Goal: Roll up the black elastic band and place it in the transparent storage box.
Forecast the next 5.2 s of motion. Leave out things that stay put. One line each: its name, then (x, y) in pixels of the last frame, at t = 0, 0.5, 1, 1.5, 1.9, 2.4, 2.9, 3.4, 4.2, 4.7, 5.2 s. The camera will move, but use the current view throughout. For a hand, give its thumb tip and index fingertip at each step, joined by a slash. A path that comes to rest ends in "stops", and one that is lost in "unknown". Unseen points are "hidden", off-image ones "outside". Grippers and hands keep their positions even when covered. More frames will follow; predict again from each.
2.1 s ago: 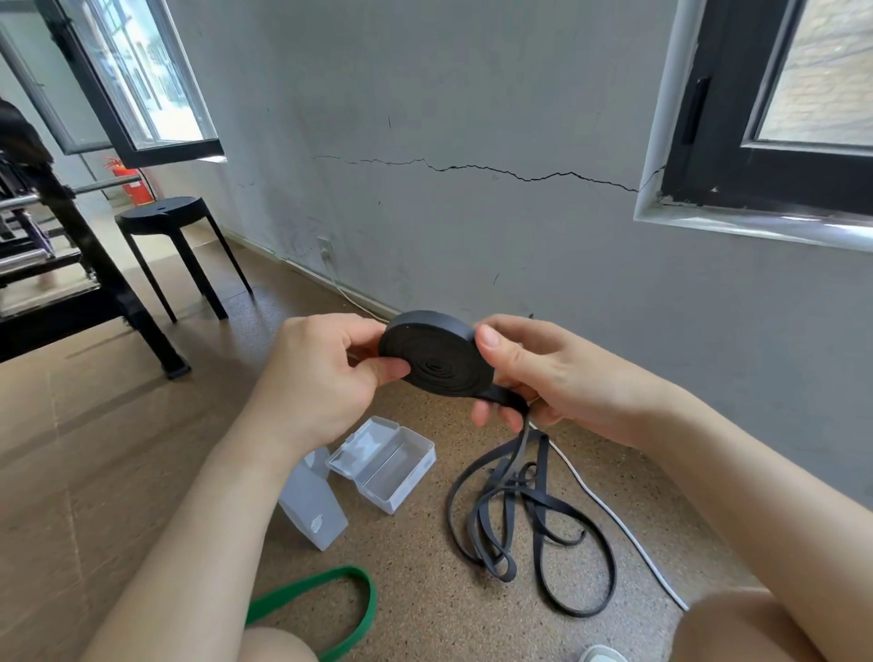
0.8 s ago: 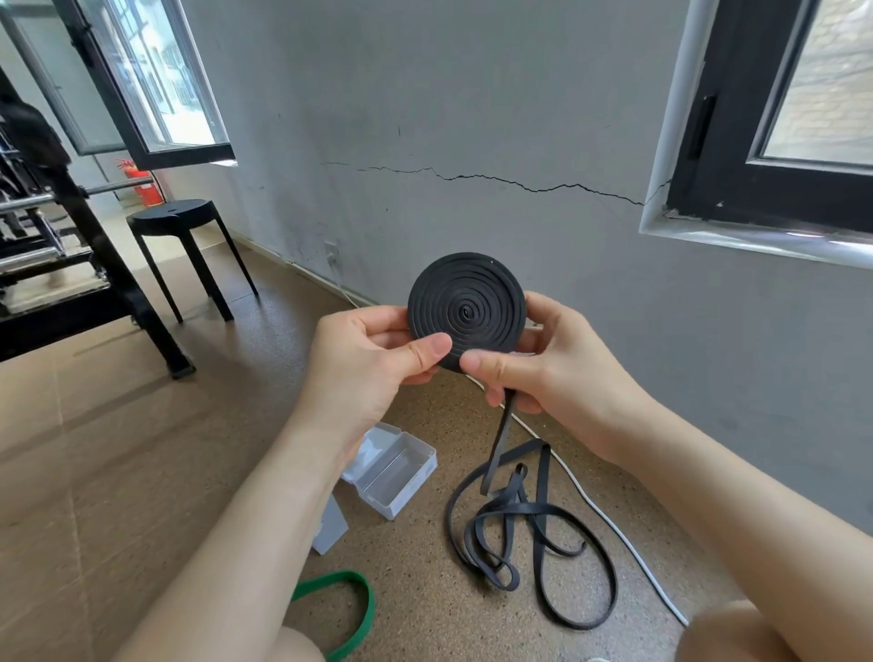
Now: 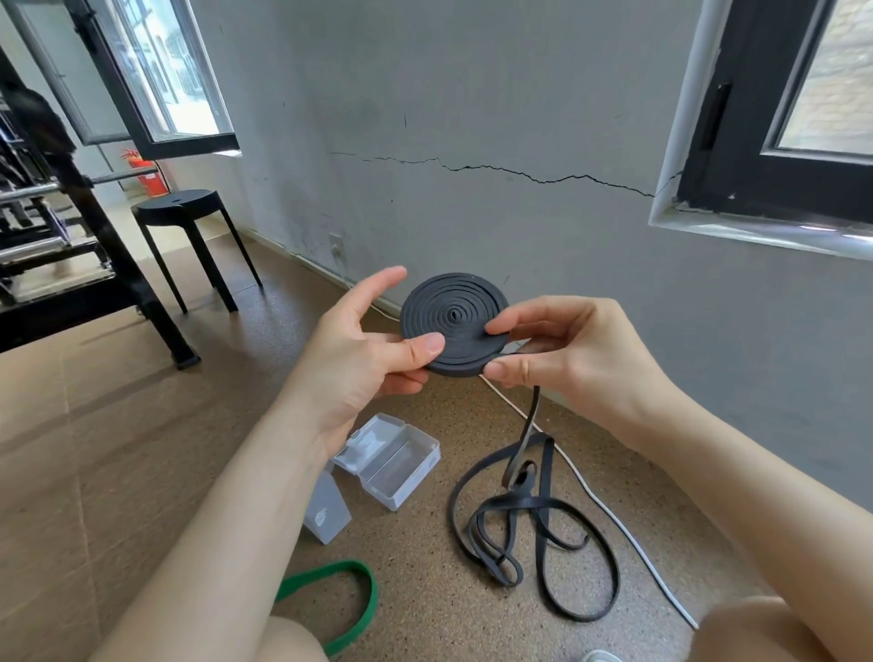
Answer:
black elastic band: (454, 321) (496, 342) (476, 391) (439, 401) (443, 391) (441, 352) (471, 398) (458, 362) (471, 366) (473, 354) (470, 365)
left hand: (447, 336)/(412, 265) (474, 348)/(480, 322) (486, 387)/(486, 378) (433, 372)/(440, 351) (435, 362)/(438, 345) (406, 328)/(419, 320) (475, 364)/(475, 354) (431, 329)/(431, 309) (450, 346)/(463, 320) (444, 343)/(457, 322) (444, 347)/(460, 330)
right hand: (487, 375)/(487, 332) (509, 360)/(499, 333) (486, 399)/(486, 387) (481, 384)/(483, 363) (477, 361)/(487, 359) (475, 360)/(476, 334) (487, 381)/(473, 367) (493, 361)/(493, 339) (501, 351)/(498, 326) (511, 345)/(502, 329) (506, 356)/(506, 332)

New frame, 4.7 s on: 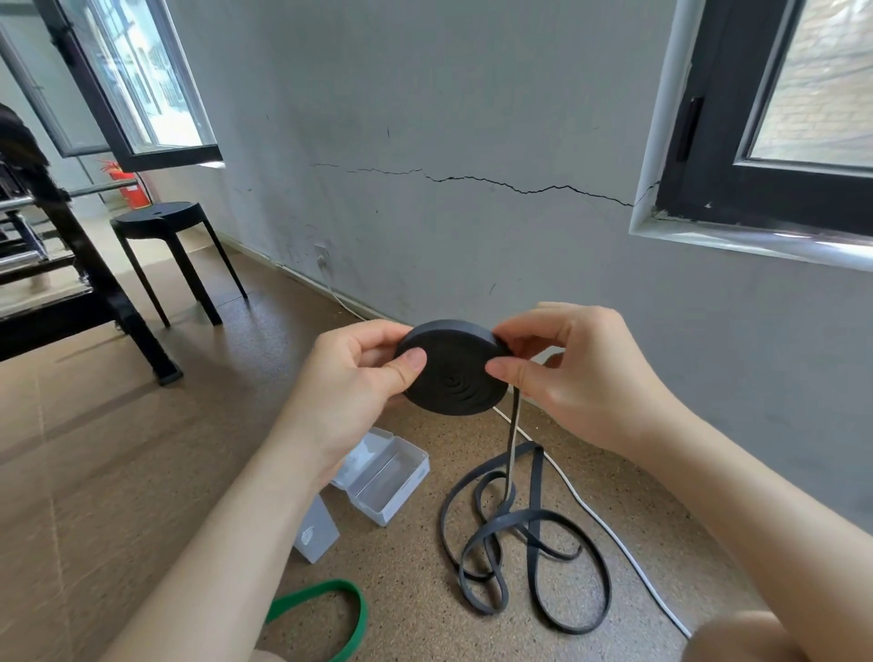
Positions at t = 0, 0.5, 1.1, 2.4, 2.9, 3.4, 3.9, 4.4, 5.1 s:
black elastic band: (453, 370) (450, 382) (445, 357) (453, 431) (433, 390) (430, 381) (446, 373) (447, 381) (454, 394)
left hand: (423, 360)/(436, 338) (424, 363)/(438, 346) (405, 344)/(414, 333) (445, 388)/(455, 367) (404, 361)/(413, 340) (398, 353)/(406, 332) (399, 362)/(412, 333) (421, 362)/(434, 338) (416, 373)/(438, 346)
right hand: (491, 361)/(481, 345) (486, 372)/(485, 347) (493, 340)/(489, 317) (459, 383)/(448, 352) (469, 371)/(466, 356) (466, 361)/(456, 334) (483, 362)/(484, 361) (477, 368)/(473, 337) (476, 377)/(459, 342)

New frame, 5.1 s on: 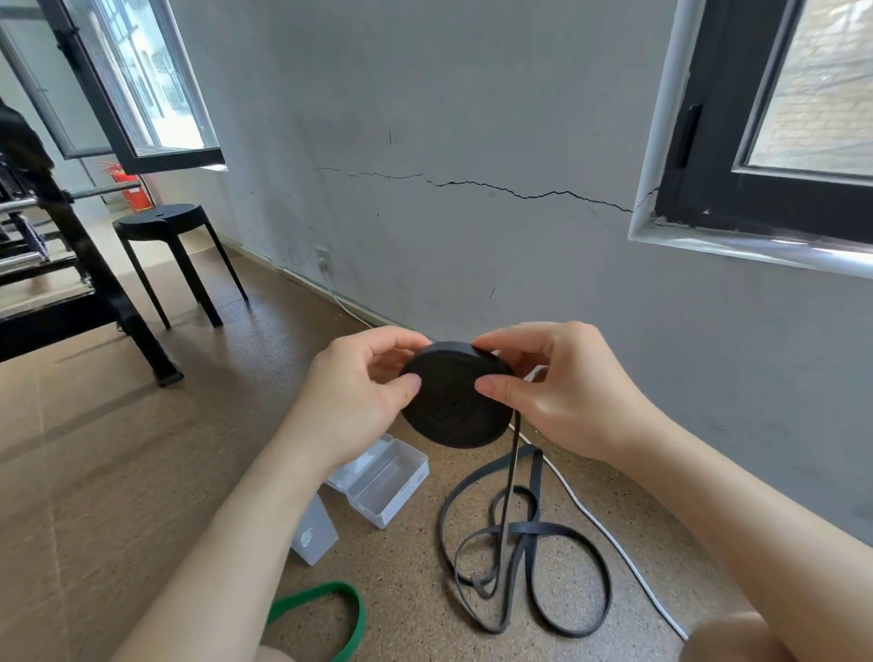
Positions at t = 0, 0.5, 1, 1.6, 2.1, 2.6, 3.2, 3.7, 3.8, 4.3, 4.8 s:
black elastic band: (456, 396) (456, 426) (427, 398) (459, 410) (446, 398) (459, 400) (451, 396) (474, 410) (476, 414) (460, 396) (475, 409)
left hand: (418, 375)/(440, 348) (449, 381)/(455, 368) (398, 361)/(411, 341) (431, 379)/(450, 348) (412, 361)/(419, 339) (421, 372)/(433, 355) (418, 371)/(423, 346) (441, 392)/(459, 371) (462, 399)/(484, 377) (420, 372)/(439, 352) (448, 375)/(461, 362)
right hand: (477, 379)/(460, 345) (463, 400)/(458, 384) (470, 379)/(476, 363) (478, 382)/(469, 368) (480, 378)/(484, 360) (488, 371)/(480, 351) (482, 378)/(478, 352) (489, 379)/(484, 365) (482, 391)/(474, 378) (487, 372)/(485, 348) (491, 384)/(474, 368)

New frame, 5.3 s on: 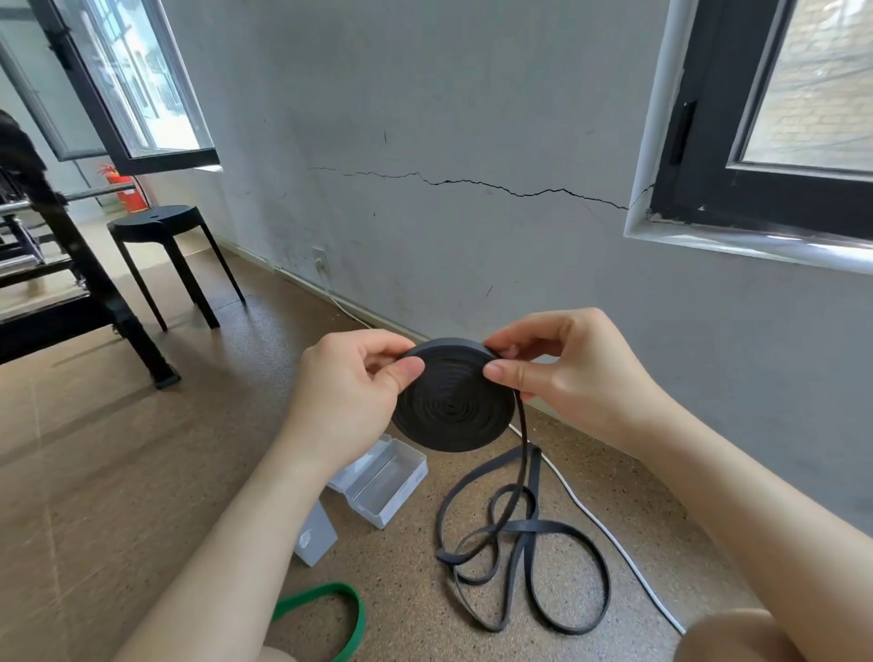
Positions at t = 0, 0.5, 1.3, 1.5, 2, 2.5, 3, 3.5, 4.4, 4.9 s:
black elastic band: (453, 396) (469, 421) (469, 422) (461, 405) (472, 417) (454, 395) (470, 419) (459, 403) (465, 398) (457, 382)
left hand: (414, 359)/(422, 349) (460, 371)/(471, 372) (459, 379)/(469, 366) (429, 368)/(440, 354) (460, 385)/(479, 359) (419, 364)/(434, 341) (450, 393)/(470, 368) (428, 380)/(445, 361) (429, 373)/(444, 351) (416, 358)/(425, 339)
right hand: (484, 369)/(483, 347) (479, 385)/(471, 364) (478, 391)/(468, 366) (482, 375)/(480, 349) (481, 380)/(472, 369) (476, 368)/(481, 349) (477, 388)/(478, 377) (478, 376)/(480, 353) (491, 372)/(485, 349) (503, 361)/(497, 333)

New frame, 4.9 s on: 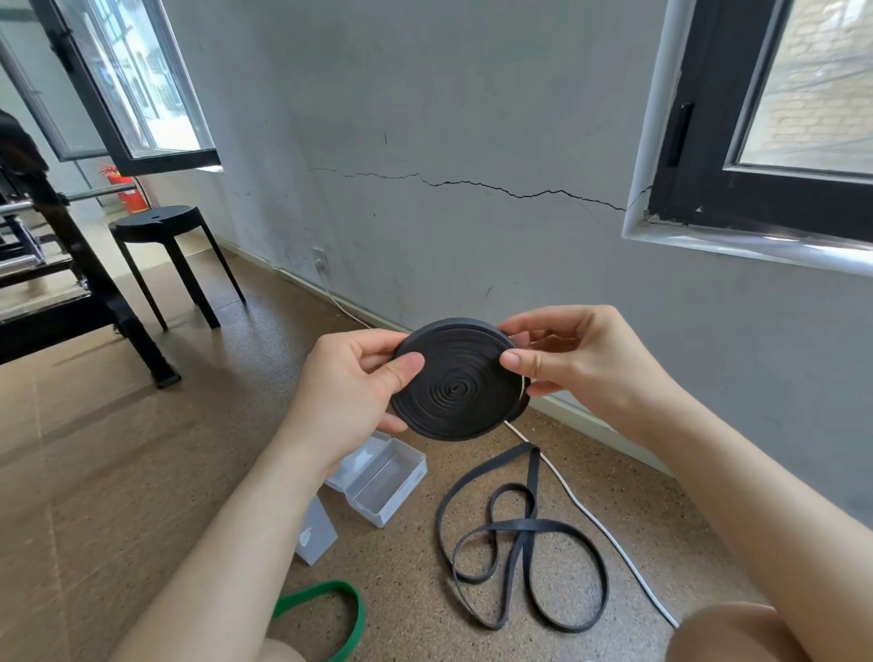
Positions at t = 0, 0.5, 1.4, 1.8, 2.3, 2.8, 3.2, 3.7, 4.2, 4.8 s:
black elastic band: (456, 381) (443, 357) (352, 336) (394, 454) (432, 487) (432, 556) (410, 559) (397, 554) (392, 552) (390, 553)
black elastic band: (522, 532) (522, 532) (522, 532) (522, 532) (522, 532) (522, 532) (522, 532) (522, 532) (522, 532) (487, 537)
transparent storage box with hinged lid: (379, 479) (379, 479) (379, 479) (379, 479) (353, 452) (371, 524) (361, 525) (364, 520) (363, 521) (372, 524)
left hand: (415, 357)/(424, 339) (396, 340)/(402, 326) (329, 345)/(337, 343) (366, 459)/(375, 464) (383, 532)/(391, 512) (389, 600)/(390, 584) (411, 604)/(387, 563) (403, 593)/(392, 568) (402, 570)/(393, 568) (387, 568)/(393, 558)
right hand: (501, 359)/(494, 333) (498, 347)/(501, 320) (400, 330)/(402, 305) (417, 447)/(425, 420) (451, 483)/(455, 462) (450, 540)/(450, 526) (427, 534)/(416, 529) (417, 537)/(411, 528) (415, 531)/(416, 529) (482, 593)/(469, 593)

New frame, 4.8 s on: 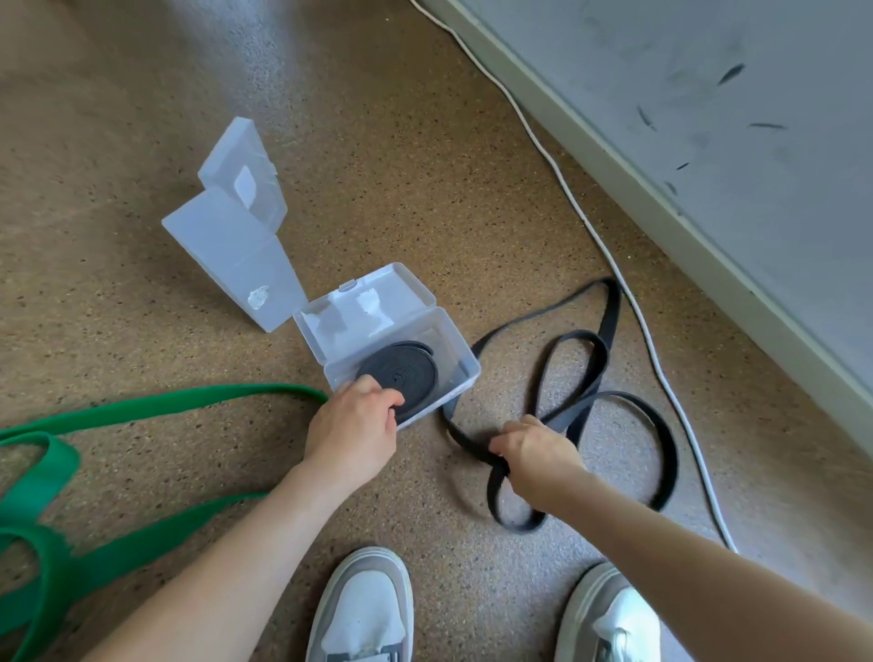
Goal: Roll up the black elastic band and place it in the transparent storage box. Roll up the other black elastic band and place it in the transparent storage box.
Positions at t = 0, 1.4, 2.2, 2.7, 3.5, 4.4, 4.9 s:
black elastic band: (398, 378) (431, 439) stops
transparent storage box with hinged lid: (389, 348) (425, 413) stops

